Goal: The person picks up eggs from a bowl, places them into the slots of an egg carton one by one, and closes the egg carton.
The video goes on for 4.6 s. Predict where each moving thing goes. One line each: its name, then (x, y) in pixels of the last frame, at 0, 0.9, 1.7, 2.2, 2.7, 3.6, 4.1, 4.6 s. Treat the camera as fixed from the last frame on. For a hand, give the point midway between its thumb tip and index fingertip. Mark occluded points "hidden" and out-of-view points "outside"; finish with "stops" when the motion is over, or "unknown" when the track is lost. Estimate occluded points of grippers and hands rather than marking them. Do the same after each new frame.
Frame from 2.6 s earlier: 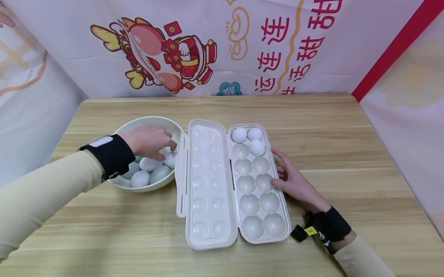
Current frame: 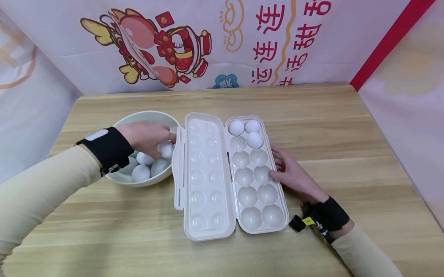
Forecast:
white egg: (165, 148) (165, 141) (174, 117) (199, 118) (222, 123) (238, 140) stops
left hand: (166, 152) (166, 145) (171, 121) (196, 120) (219, 122) (232, 139) stops

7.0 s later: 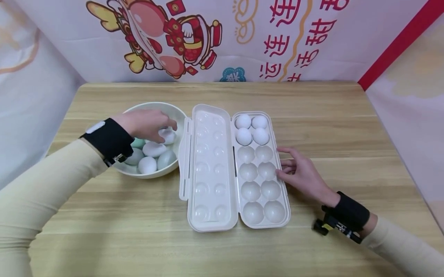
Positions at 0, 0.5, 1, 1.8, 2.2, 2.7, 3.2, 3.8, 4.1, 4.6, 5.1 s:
white egg: (166, 136) (170, 135) (173, 135) (168, 128) (162, 116) (178, 103) (205, 104) (230, 119) (242, 127) (248, 146) (249, 150)
left hand: (168, 138) (168, 137) (169, 136) (168, 133) (163, 122) (178, 108) (203, 111) (227, 123) (240, 129) (250, 146) (249, 150)

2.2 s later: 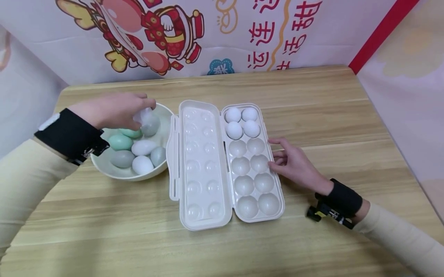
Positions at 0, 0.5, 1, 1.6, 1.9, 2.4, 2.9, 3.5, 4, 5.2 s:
white egg: (143, 116) (158, 101) (186, 100) (214, 115) (228, 122) (237, 141) (238, 145) stops
left hand: (147, 122) (160, 106) (187, 107) (213, 118) (228, 124) (239, 140) (240, 145) (237, 149) (237, 149) (229, 142)

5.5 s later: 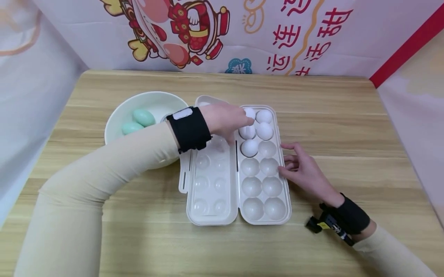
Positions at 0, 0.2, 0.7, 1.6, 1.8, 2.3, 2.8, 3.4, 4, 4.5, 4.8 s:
grey egg: (174, 123) (174, 123) (174, 123) (174, 123) (174, 123) (174, 123) (175, 122) (176, 119) (179, 114) (186, 105) (194, 106)
left hand: (237, 137) (233, 130) (210, 114) (180, 114) (181, 116) (174, 123) (172, 125) (173, 125) (174, 118) (178, 109) (184, 109)

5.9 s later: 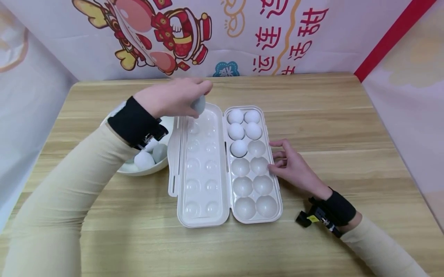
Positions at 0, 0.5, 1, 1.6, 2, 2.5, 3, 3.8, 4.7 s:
grey egg: (198, 105) (228, 112) (250, 123) (260, 144) (258, 150) (258, 153) (257, 149) stops
left hand: (200, 107) (228, 112) (251, 124) (259, 140) (259, 149) (259, 149) (259, 142) (252, 130) (209, 115)

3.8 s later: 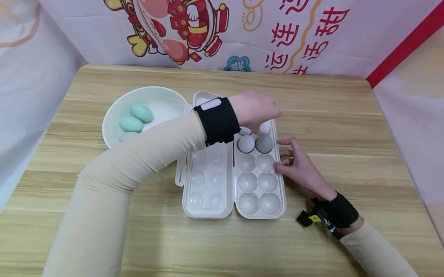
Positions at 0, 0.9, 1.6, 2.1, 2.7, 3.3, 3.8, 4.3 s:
white egg: (154, 132) (154, 132) (154, 132) (154, 132) (154, 132) (156, 132) (160, 129) (161, 111)
left hand: (264, 126) (221, 108) (177, 108) (162, 123) (157, 130) (156, 133) (161, 131) (163, 113)

